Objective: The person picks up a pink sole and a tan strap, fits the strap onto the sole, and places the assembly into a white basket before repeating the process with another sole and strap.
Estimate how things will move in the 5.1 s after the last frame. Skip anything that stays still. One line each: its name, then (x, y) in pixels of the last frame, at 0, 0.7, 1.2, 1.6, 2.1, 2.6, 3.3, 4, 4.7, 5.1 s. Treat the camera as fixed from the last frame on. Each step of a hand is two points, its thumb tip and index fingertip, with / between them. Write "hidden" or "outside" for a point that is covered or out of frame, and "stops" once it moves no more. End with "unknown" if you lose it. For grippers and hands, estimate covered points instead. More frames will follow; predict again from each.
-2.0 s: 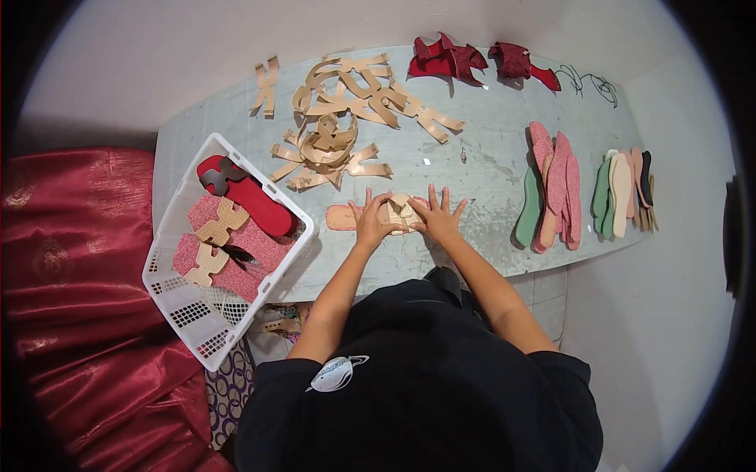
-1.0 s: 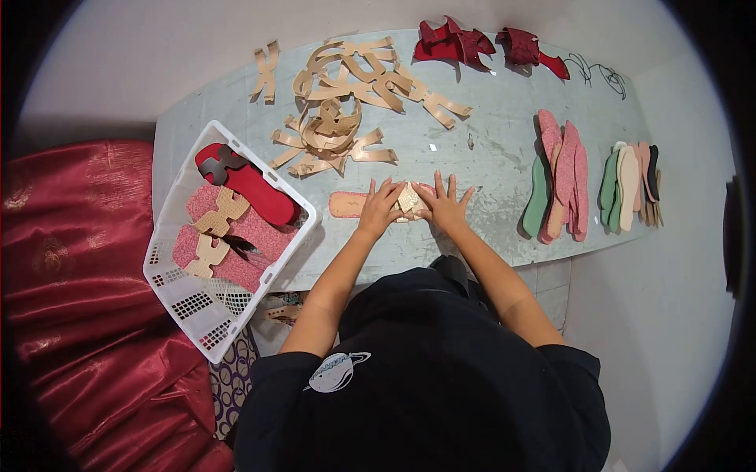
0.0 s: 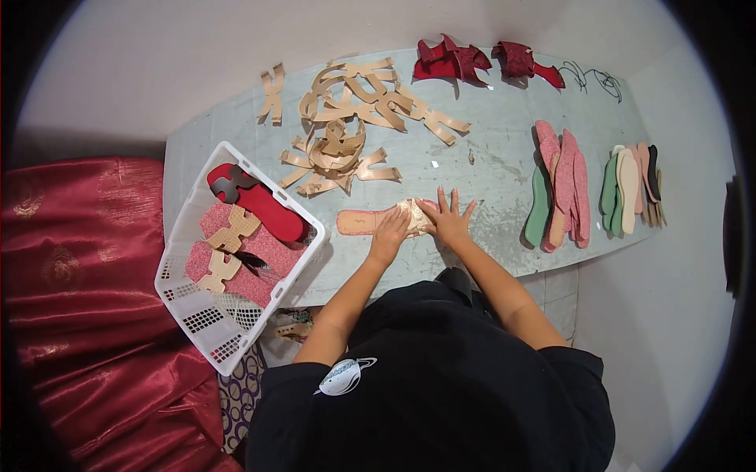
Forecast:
small pink sole: (372, 222) (373, 222) (373, 209) (372, 203) (420, 179) (362, 231) (211, 322) (185, 337) (231, 304) (231, 304)
cream H-shaped strap: (416, 218) (418, 218) (415, 211) (419, 209) (407, 180) (373, 198) (208, 278) (171, 316) (217, 283) (217, 285)
left hand: (410, 232)/(409, 215) (413, 242)/(409, 220) (412, 228)/(417, 208) (408, 217)/(423, 208) (412, 192)/(411, 180) (370, 200)/(363, 192) (215, 273)/(203, 267) (172, 310)/(167, 309) (219, 280)/(216, 282) (220, 283)/(215, 290)

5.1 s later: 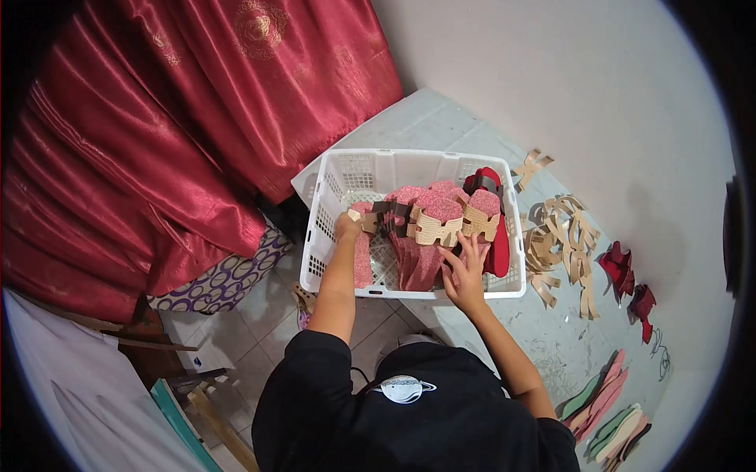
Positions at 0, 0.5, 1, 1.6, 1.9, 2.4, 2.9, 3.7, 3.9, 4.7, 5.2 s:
large pink sole: (604, 401) (604, 401) (604, 401) (604, 401) (604, 401) (605, 400) (610, 404) (591, 372) (575, 369) (520, 262) (516, 261)
left hand: (364, 221)/(349, 217) (353, 210)/(343, 182) (464, 218)/(449, 180) (566, 347)/(587, 327) (577, 388)/(600, 377) (572, 408)/(594, 401) (578, 398)/(599, 389) (591, 333)/(593, 312) (575, 348)/(574, 345) (521, 270)/(524, 261) (516, 265)/(521, 258)
right hand: (446, 270)/(441, 250) (450, 270)/(443, 252) (485, 276)/(485, 257) (575, 349)/(586, 339) (585, 394)/(594, 390) (592, 401)/(595, 414) (608, 403)/(610, 416) (623, 388)/(630, 364) (615, 371)/(617, 343) (529, 280)/(530, 271) (565, 265)/(563, 254)

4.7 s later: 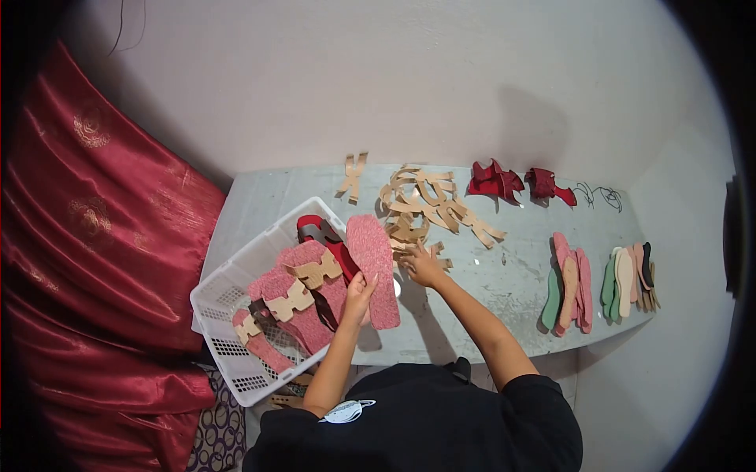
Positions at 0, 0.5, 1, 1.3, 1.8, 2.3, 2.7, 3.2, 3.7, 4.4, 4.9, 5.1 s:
large pink sole: (374, 270) (370, 272) (377, 271) (380, 270) (388, 273) (426, 282) (461, 296) (485, 300) (470, 300) (445, 320) (432, 328) (428, 334)
tan textured H-shaped strap: (405, 228) (406, 226) (439, 211) (440, 220) (452, 242) (498, 264) (501, 281) (483, 267) (467, 272) (446, 295) (434, 303) (431, 307)
left hand: (377, 277)/(377, 267) (370, 276)/(372, 266) (377, 277)/(378, 265) (381, 279)/(381, 265) (387, 284)/(387, 269) (425, 289)/(425, 274) (462, 300)/(462, 287) (486, 302)/(487, 287) (471, 306)/(470, 288) (442, 320)/(445, 305) (424, 321)/(434, 314) (424, 320)/(433, 318)
right hand: (405, 270)/(401, 261) (426, 232)/(415, 226) (446, 221)/(450, 193) (450, 223)/(450, 201) (464, 239)/(462, 228) (513, 245)/(507, 243) (521, 261)/(512, 256) (505, 277)/(504, 264) (513, 284)/(510, 279) (481, 308)/(477, 303) (480, 316)/(484, 313) (478, 324)/(482, 320)

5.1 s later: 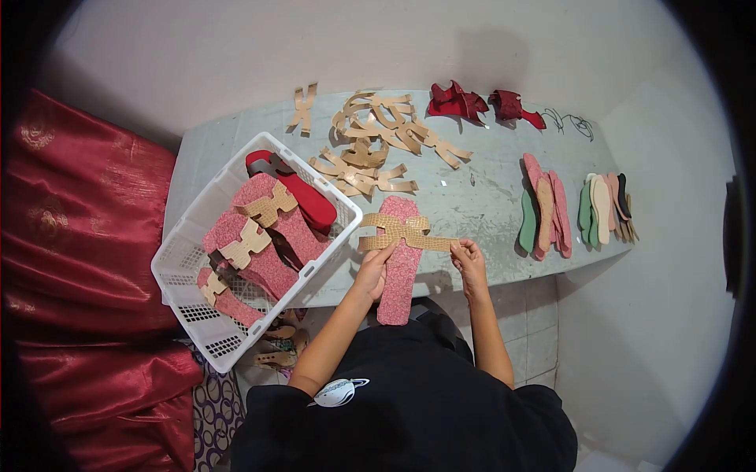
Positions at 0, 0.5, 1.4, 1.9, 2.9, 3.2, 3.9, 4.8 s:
large pink sole: (399, 261) (402, 266) (408, 252) (424, 231) (378, 267) stops
tan textured H-shaped strap: (399, 232) (401, 236) (400, 220) (414, 226) (394, 257) stops
left hand: (393, 245)/(403, 242) (396, 249)/(404, 242) (407, 235)/(414, 233) (420, 247)/(420, 235) (399, 275)/(397, 257) (398, 269)/(397, 256) (398, 273)/(400, 256) (412, 288)/(394, 245)
right hand: (453, 246)/(457, 242) (453, 254)/(456, 249) (425, 247)/(424, 231) (442, 245)/(442, 223) (448, 267)/(446, 255) (438, 279)/(430, 270) (417, 268)/(410, 254) (429, 274)/(410, 256)

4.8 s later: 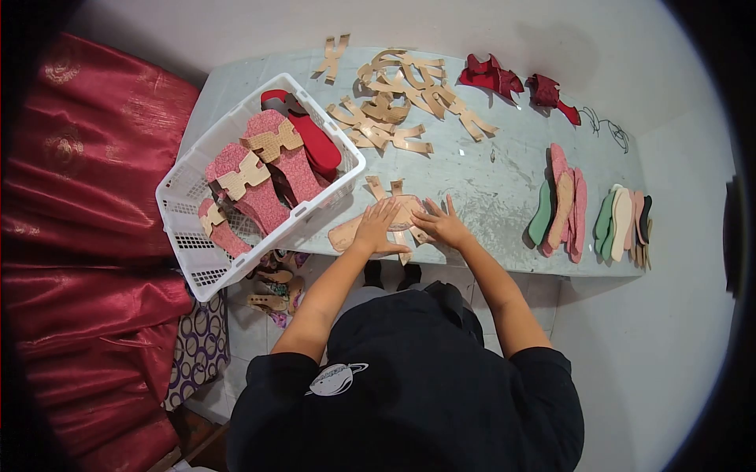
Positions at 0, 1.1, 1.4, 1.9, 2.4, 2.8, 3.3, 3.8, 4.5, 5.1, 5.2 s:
right hand: (428, 241)/(412, 219) (418, 231)/(407, 208) (412, 232)/(410, 207) (410, 228)/(411, 206) (408, 227)/(432, 174) (408, 224)/(442, 177) (410, 228)/(444, 188) (408, 226)/(441, 191) (409, 224)/(451, 194) (414, 221)/(453, 192) (419, 221)/(451, 191)

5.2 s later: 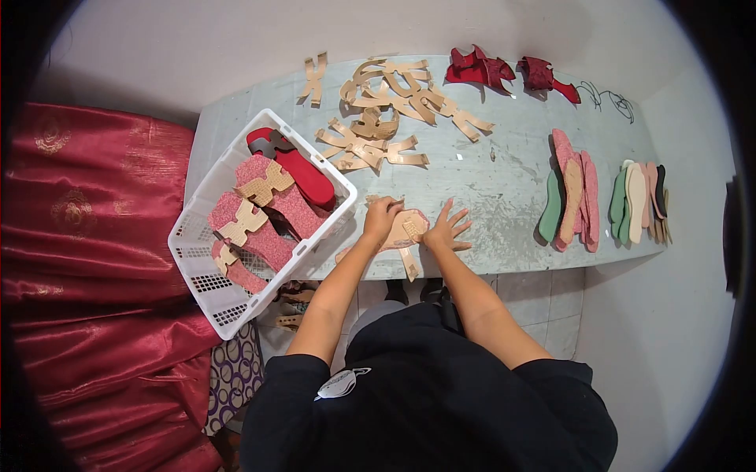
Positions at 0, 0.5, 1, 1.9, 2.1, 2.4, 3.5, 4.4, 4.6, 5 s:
left hand: (399, 208)/(396, 207) (406, 219)/(404, 215) (401, 225)/(403, 218) (415, 243)/(405, 219) (415, 244)/(404, 220) unknown
right hand: (424, 236)/(452, 201) (427, 235)/(452, 200) (417, 232)/(449, 194) (417, 246)/(408, 205) (417, 244)/(401, 210) (418, 243)/(401, 212) (409, 245)/(406, 215) (410, 245)/(406, 215) unknown

